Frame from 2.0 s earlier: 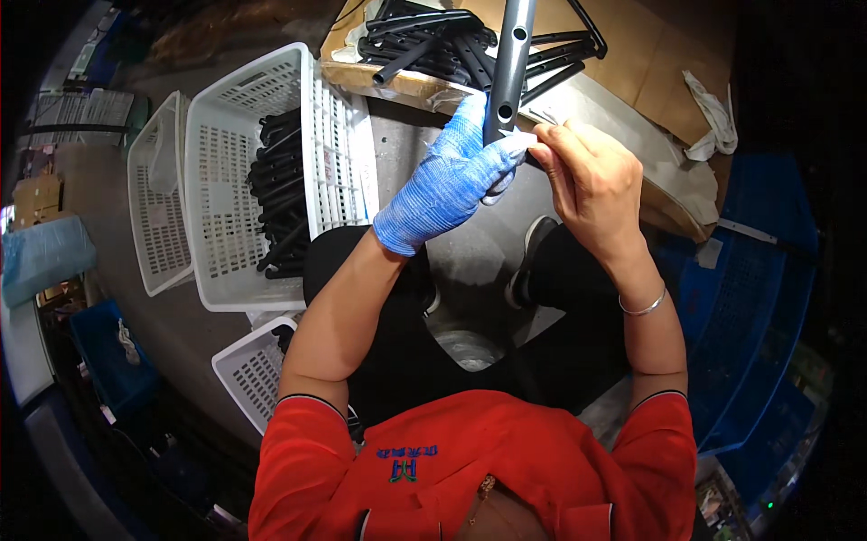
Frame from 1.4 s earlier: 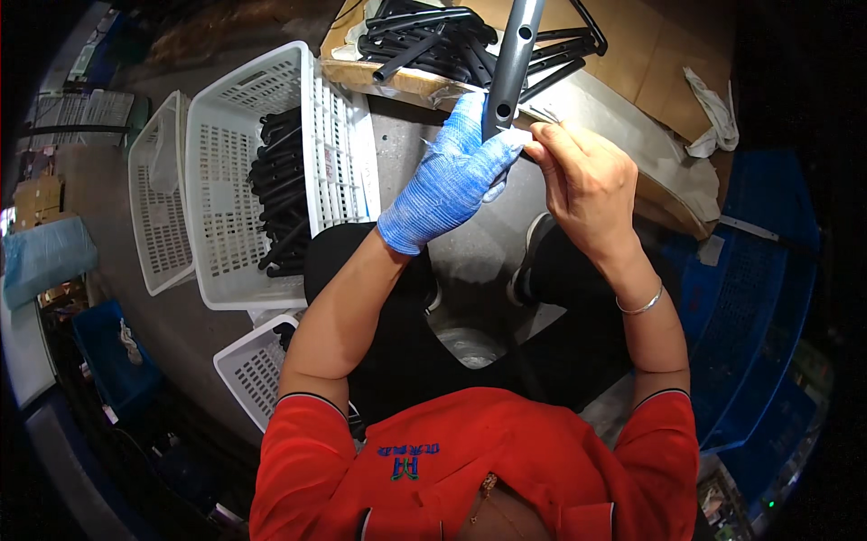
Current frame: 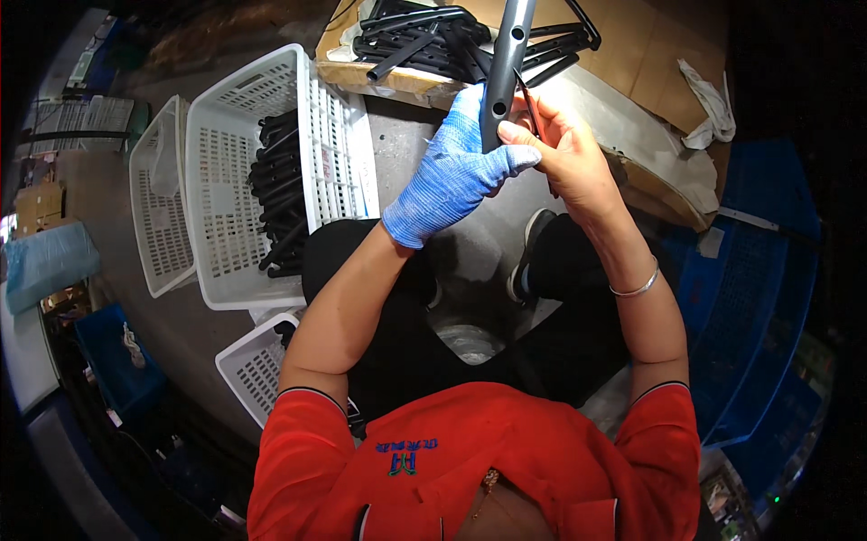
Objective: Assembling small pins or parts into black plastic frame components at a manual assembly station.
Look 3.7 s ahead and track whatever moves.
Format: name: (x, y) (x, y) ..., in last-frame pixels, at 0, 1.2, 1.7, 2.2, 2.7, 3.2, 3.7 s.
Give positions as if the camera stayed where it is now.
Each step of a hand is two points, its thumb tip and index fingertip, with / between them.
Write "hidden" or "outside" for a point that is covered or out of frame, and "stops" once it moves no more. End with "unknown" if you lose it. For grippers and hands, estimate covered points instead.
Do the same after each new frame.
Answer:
black bent plastic tube with holes: (511, 54) (544, 63) (485, 39) (496, 40) (497, 39) (487, 36) (510, 46)
small red-handled trimming knife: (531, 108) (583, 106) (532, 110) (524, 112) (524, 114) (519, 106) (555, 104)
left hand: (527, 149)/(510, 112) (510, 122)/(535, 143) (500, 106)/(489, 106) (505, 110)/(498, 111) (496, 124)/(490, 108) (501, 113)/(493, 110) (530, 135)/(503, 95)
right hand: (500, 127)/(496, 106) (540, 97)/(531, 84) (540, 116)/(535, 97) (530, 125)/(521, 101) (519, 128)/(520, 109) (522, 120)/(527, 103) (520, 103)/(515, 100)

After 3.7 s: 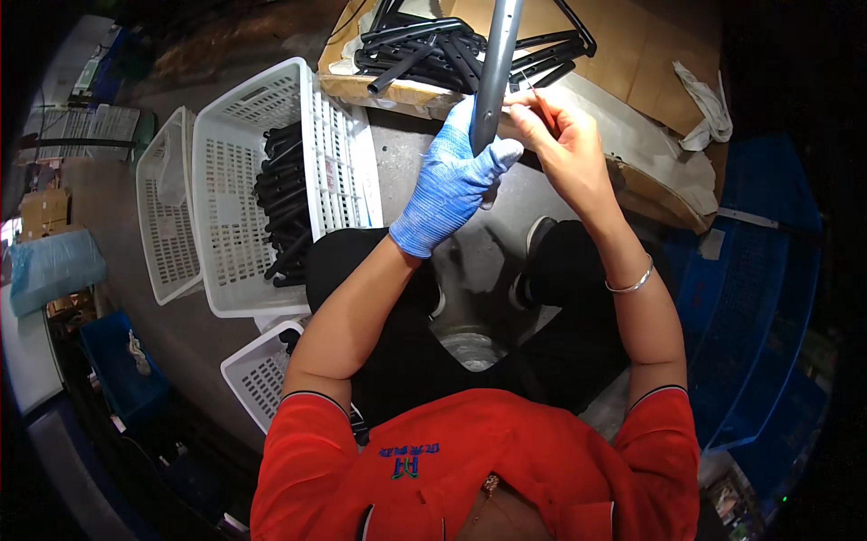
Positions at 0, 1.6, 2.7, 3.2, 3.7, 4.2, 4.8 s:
black bent plastic tube with holes: (499, 57) (548, 79) (478, 199) (457, 212) (452, 216) (452, 217) (467, 219)
small red-handled trimming knife: (545, 111) (583, 73) (543, 82) (514, 114) (515, 118) (514, 112) (531, 118)
left hand: (520, 142)/(494, 104) (525, 171)/(512, 144) (500, 108)/(500, 91) (489, 109)/(494, 90) (498, 117)/(497, 107) (497, 116)/(492, 111) (497, 129)/(495, 111)
right hand: (510, 112)/(507, 109) (547, 78)/(557, 68) (539, 85)/(531, 80) (513, 119)/(515, 105) (512, 126)/(517, 112) (508, 124)/(515, 110) (507, 122)/(505, 102)

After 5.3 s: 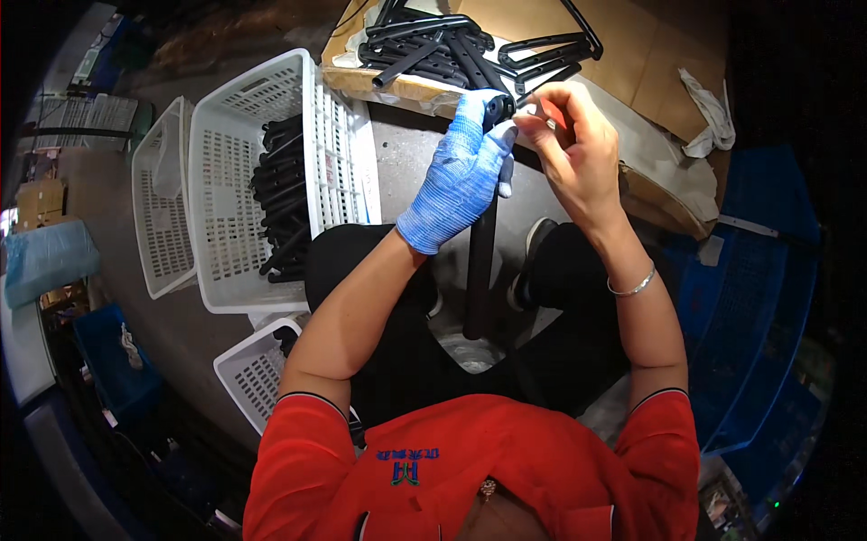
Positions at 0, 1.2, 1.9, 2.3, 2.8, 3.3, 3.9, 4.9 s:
black bent plastic tube with holes: (484, 219) (492, 199) (497, 130) (488, 118) (488, 115) (485, 113) (485, 107) (470, 87)
left hand: (508, 125)/(505, 110) (515, 133)/(511, 108) (508, 124)/(522, 112) (508, 121)/(509, 96) (513, 123)/(510, 100) (512, 124)/(506, 99) (517, 125)/(509, 98) (520, 141)/(493, 68)
right hand: (526, 118)/(534, 108) (521, 124)/(526, 119) (532, 123)/(535, 106) (533, 126)/(540, 121) (529, 131)/(541, 123) (527, 134)/(540, 129) (530, 133)/(540, 126) (533, 115)/(531, 126)

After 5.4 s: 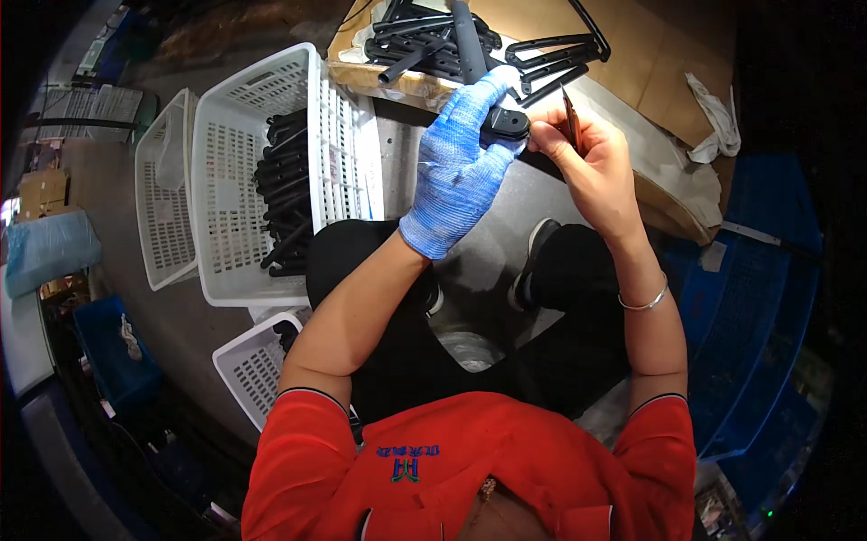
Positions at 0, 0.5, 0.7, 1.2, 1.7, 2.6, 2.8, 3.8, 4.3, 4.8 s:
black bent plastic tube with holes: (475, 78) (223, 93) (245, 177) (273, 154) hidden hidden hidden hidden hidden hidden
black bent plastic tube with holes: (587, 19) (587, 19) (587, 19) (587, 19) (581, 11) (615, 144) (560, 43) (518, 31) (521, 36) (521, 40)
small red-handled trimming knife: (572, 119) (634, 100) (679, 117) (631, 111) (644, 108) (705, 97) (713, 105) (540, 111) stops
left hand: (520, 139)/(509, 80) (189, 128)/(177, 131) (208, 192)/(211, 196) (246, 164)/(249, 164) (246, 191)/(255, 188) (497, 185)/(485, 169) (509, 151)/(504, 153) (529, 118)/(527, 111) (525, 137)/(529, 113) (527, 129)/(523, 115)
right hand: (534, 131)/(528, 131) (598, 95)/(587, 84) (671, 79)/(656, 69) (620, 107)/(615, 110) (605, 55)/(616, 54) (673, 116)/(659, 91) (688, 52)/(684, 42) (545, 127)/(544, 107) (544, 132)/(544, 112) (543, 133)/(542, 116)

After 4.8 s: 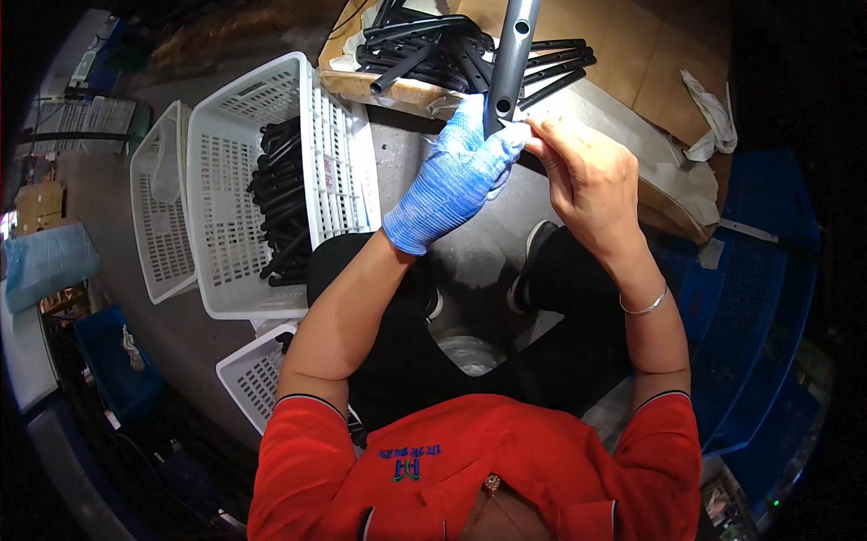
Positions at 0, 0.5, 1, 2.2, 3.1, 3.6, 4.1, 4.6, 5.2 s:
black bent plastic tube with holes: (512, 57) (519, 56) (569, 67) (506, 44) (503, 46) (506, 50) (501, 52) (528, 54) (583, 140)
small red-handled trimming knife: (532, 127) (531, 126) (595, 101) (553, 113) (536, 125) (534, 127) (534, 128) (563, 116) (631, 103)
left hand: (520, 142)/(515, 127) (518, 141)/(513, 124) (540, 146)/(555, 143) (514, 121)/(513, 112) (512, 132)/(509, 114) (499, 151)/(510, 121) (512, 134)/(505, 122) (529, 150)/(517, 135) (556, 176)/(569, 177)
right hand: (536, 145)/(535, 128) (536, 139)/(541, 125) (559, 103)/(541, 75) (560, 122)/(557, 95) (553, 144)/(534, 122) (555, 150)/(534, 130) (553, 151)/(532, 132) (528, 120)/(527, 101) (611, 75)/(598, 54)

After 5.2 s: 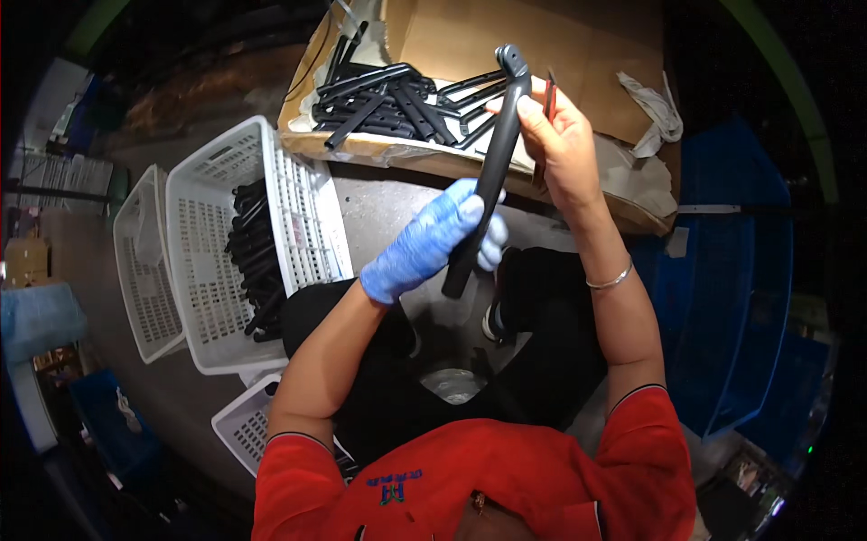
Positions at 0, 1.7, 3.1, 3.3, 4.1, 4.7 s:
black bent plastic tube with holes: (494, 165) (437, 252) (412, 263) (409, 265) (432, 253) (450, 191)
small red-handled trimming knife: (546, 119) (491, 147) (469, 169) (465, 169) (487, 143) (475, 169)
left hand: (482, 202)/(499, 201) (443, 164)/(448, 141) (449, 164)/(446, 153) (449, 165)/(444, 154) (455, 166)/(449, 155) (449, 189)/(467, 169)
right hand: (521, 99)/(509, 82) (462, 153)/(460, 138) (462, 175)/(465, 159) (462, 175)/(465, 159) (468, 160)/(479, 146) (464, 184)/(461, 164)

